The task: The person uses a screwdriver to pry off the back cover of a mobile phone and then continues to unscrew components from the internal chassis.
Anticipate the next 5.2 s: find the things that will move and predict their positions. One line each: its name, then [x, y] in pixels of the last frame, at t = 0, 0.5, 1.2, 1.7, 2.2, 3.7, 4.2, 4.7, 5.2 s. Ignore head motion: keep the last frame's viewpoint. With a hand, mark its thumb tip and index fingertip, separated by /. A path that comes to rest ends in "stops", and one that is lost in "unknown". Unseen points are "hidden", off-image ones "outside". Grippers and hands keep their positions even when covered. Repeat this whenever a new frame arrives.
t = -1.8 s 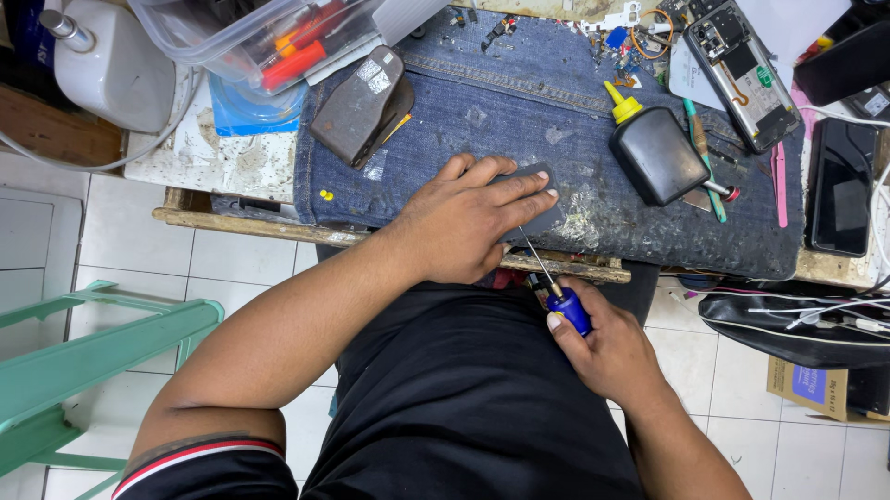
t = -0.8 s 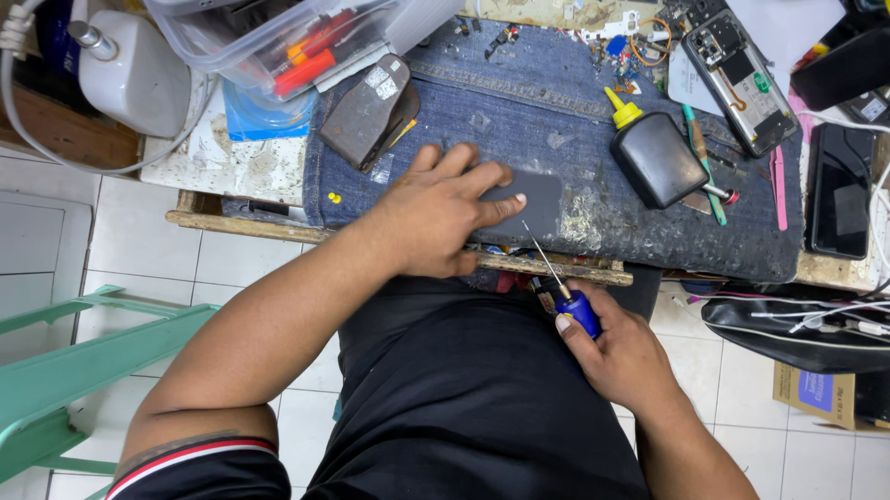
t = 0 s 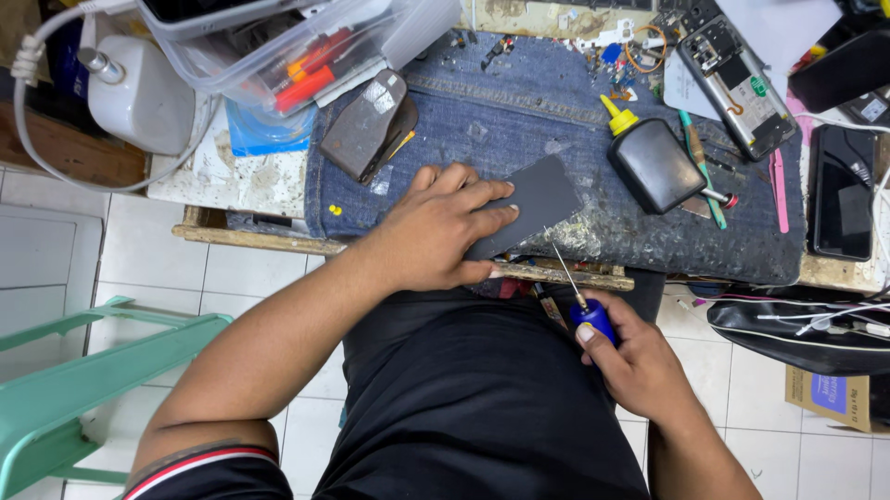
blue-handled electric screwdriver tool: [590, 318] [604, 367] [585, 402] [642, 324] [632, 311] [618, 316] [613, 315] [609, 311] [601, 312]
dark gray phone back cover: [526, 207] [515, 197] [515, 197] [515, 197] [515, 197] [585, 209] stops
left hand: [487, 276]/[511, 213] [531, 339]/[524, 318] [381, 315]/[367, 296] outside unknown
right hand: [581, 327]/[581, 293] [591, 385]/[587, 322] [586, 426]/[568, 354] [627, 335]/[637, 292] [617, 325]/[629, 286] [606, 322]/[618, 291] [600, 320]/[610, 291] [597, 317]/[606, 288] [590, 318]/[600, 288]

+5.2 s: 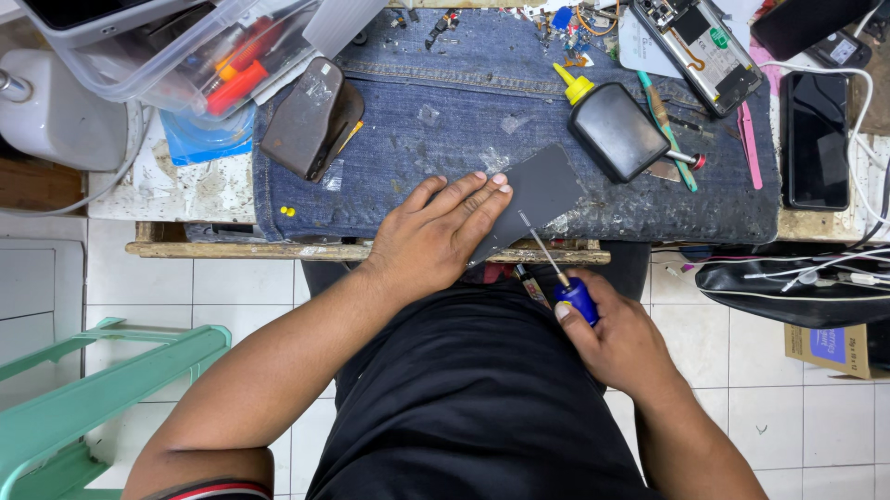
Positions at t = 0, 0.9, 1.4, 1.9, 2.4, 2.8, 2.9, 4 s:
blue-handled electric screwdriver tool: [574, 299] [560, 302] [555, 303] [550, 306] stops
right hand: [563, 306]/[573, 273] [548, 310]/[557, 276] [543, 312]/[551, 277] [536, 317]/[541, 282] [534, 316]/[540, 282] stops

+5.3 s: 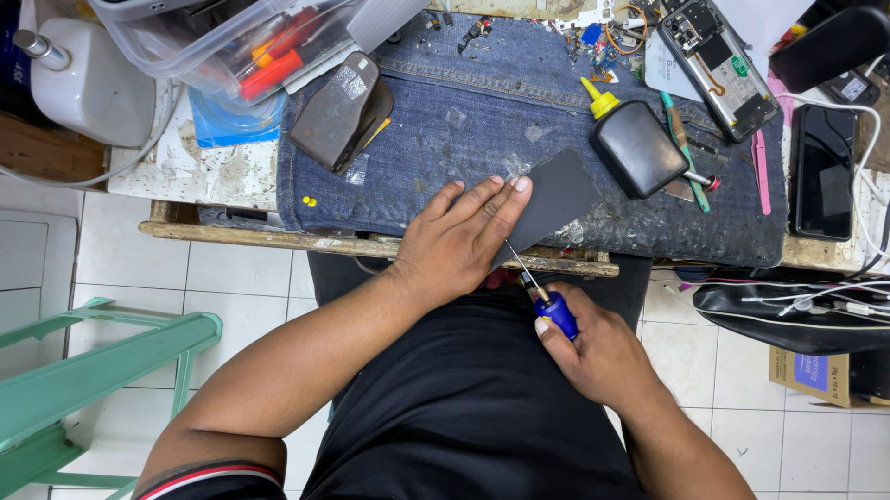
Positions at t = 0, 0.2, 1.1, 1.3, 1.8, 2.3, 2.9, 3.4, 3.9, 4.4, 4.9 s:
blue-handled electric screwdriver tool: [553, 312] [555, 313] [554, 313] [555, 312] [553, 308] [554, 311] [558, 311] [560, 313] [556, 309] [564, 307] [581, 313]
dark gray phone back cover: [542, 203] [541, 202] [541, 205] [541, 204] [540, 201] [539, 203] [537, 202] [534, 203] [534, 200] [536, 202] [531, 186]
left hand: [498, 233]/[523, 182] [497, 233]/[521, 182] [498, 234]/[522, 183] [499, 237]/[520, 182] [497, 233]/[518, 180] [495, 231]/[515, 180] [493, 228]/[513, 176] [491, 226]/[510, 175] [490, 226]/[511, 174] [510, 246]/[513, 168] [529, 293]/[550, 250]
right hand: [541, 322]/[546, 291] [541, 322]/[547, 292] [542, 323]/[547, 291] [543, 322]/[546, 291] [540, 320]/[544, 289] [541, 322]/[543, 293] [548, 322]/[544, 293] [548, 325]/[546, 294] [543, 321]/[544, 290] [555, 317]/[549, 289] [569, 329]/[575, 283]

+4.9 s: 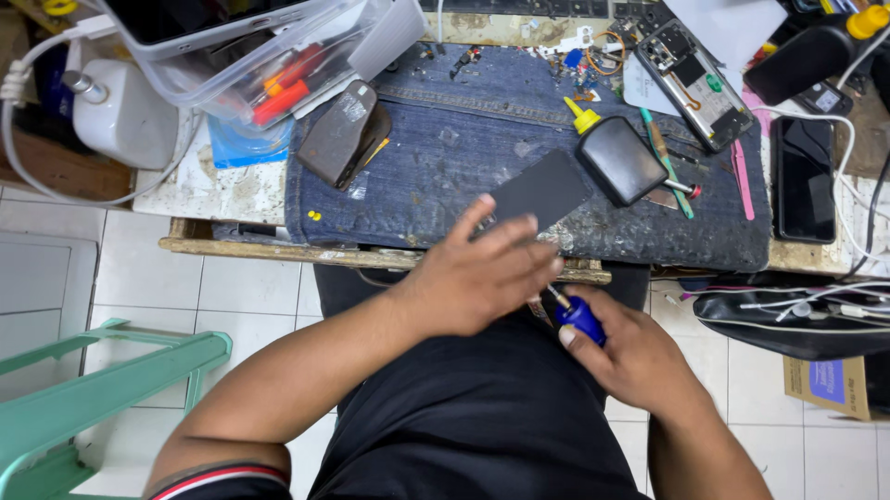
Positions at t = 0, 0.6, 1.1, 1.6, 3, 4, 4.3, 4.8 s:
blue-handled electric screwdriver tool: [578, 319] [560, 383] [552, 394] [654, 354] hidden [682, 408] [651, 442] [607, 421]
dark gray phone back cover: [531, 199] [531, 199] [531, 199] [531, 199] [531, 199] [523, 248] [542, 342] [562, 332]
left hand: [525, 300]/[544, 258] [466, 361]/[466, 346] [436, 386]/[430, 363] [166, 311]/[164, 300] [244, 338]/[263, 345] [439, 320]/[468, 267] [481, 348]/[519, 341] [531, 362]/[543, 334]
right hand: [567, 335]/[572, 291] [553, 412]/[542, 348] [550, 429]/[529, 357] [640, 390]/[626, 321] [629, 389]/[627, 381] [691, 397]/[678, 370] [645, 436]/[636, 404] [593, 434]/[597, 405]

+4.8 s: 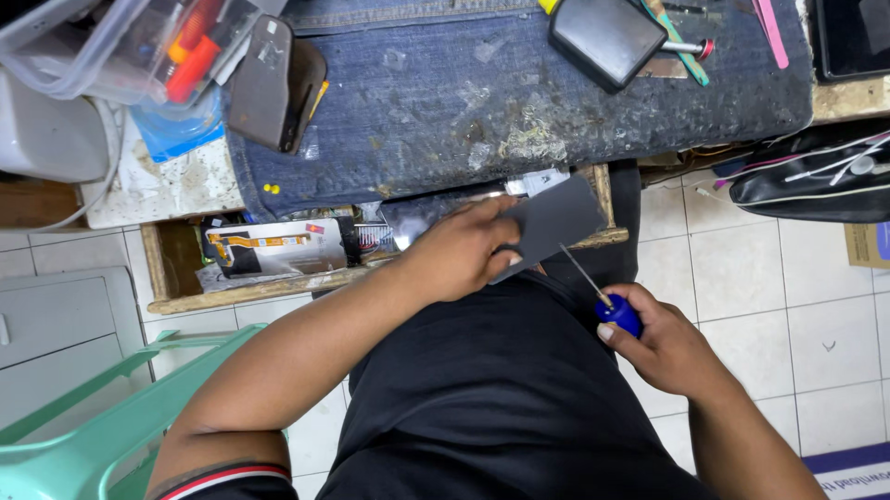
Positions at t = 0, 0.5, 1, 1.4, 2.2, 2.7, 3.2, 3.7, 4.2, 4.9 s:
blue-handled electric screwdriver tool: [617, 315] [601, 313] [587, 309] [586, 309] [577, 303] [573, 301] [565, 295] [572, 299] [572, 285] [566, 283]
dark gray phone back cover: [542, 226] [536, 208] [537, 207] [533, 208] [533, 209] [529, 208] [530, 209] [524, 206] [529, 200] [530, 202]
left hand: [516, 267]/[525, 236] [525, 232]/[527, 197] [524, 228]/[525, 195] [523, 228]/[527, 199] [520, 225]/[530, 200] [518, 222]/[529, 201] [518, 211]/[525, 198] [516, 203]/[520, 206] [518, 200]/[522, 197] [517, 203]/[526, 196]
right hand: [602, 331]/[604, 302] [591, 325]/[596, 285] [577, 322]/[582, 281] [574, 324]/[578, 282] [568, 319]/[567, 278] [563, 316]/[559, 278] [556, 312]/[554, 273] [558, 312]/[560, 270] [559, 302]/[565, 263] [554, 300]/[555, 257]

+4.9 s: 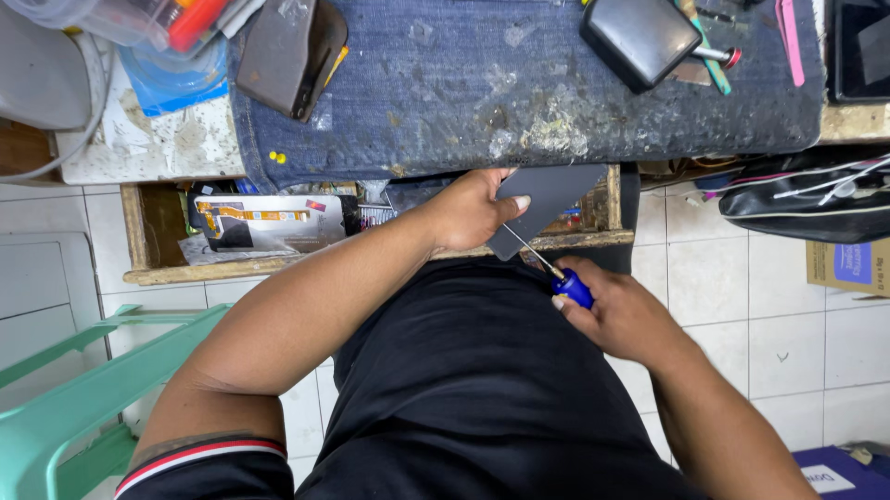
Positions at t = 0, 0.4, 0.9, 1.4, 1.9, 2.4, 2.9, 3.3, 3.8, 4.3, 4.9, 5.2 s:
blue-handled electric screwdriver tool: [572, 287] [584, 284] [584, 283] [579, 285] [580, 284] [580, 285] [569, 293] [572, 285] [563, 288] stops
right hand: [558, 304]/[562, 260] [572, 304]/[571, 264] [575, 303]/[569, 261] [568, 305]/[563, 267] [569, 304]/[563, 263] [571, 303]/[565, 264] [563, 311]/[556, 269] [563, 307]/[556, 267] [553, 308]/[547, 269] stops

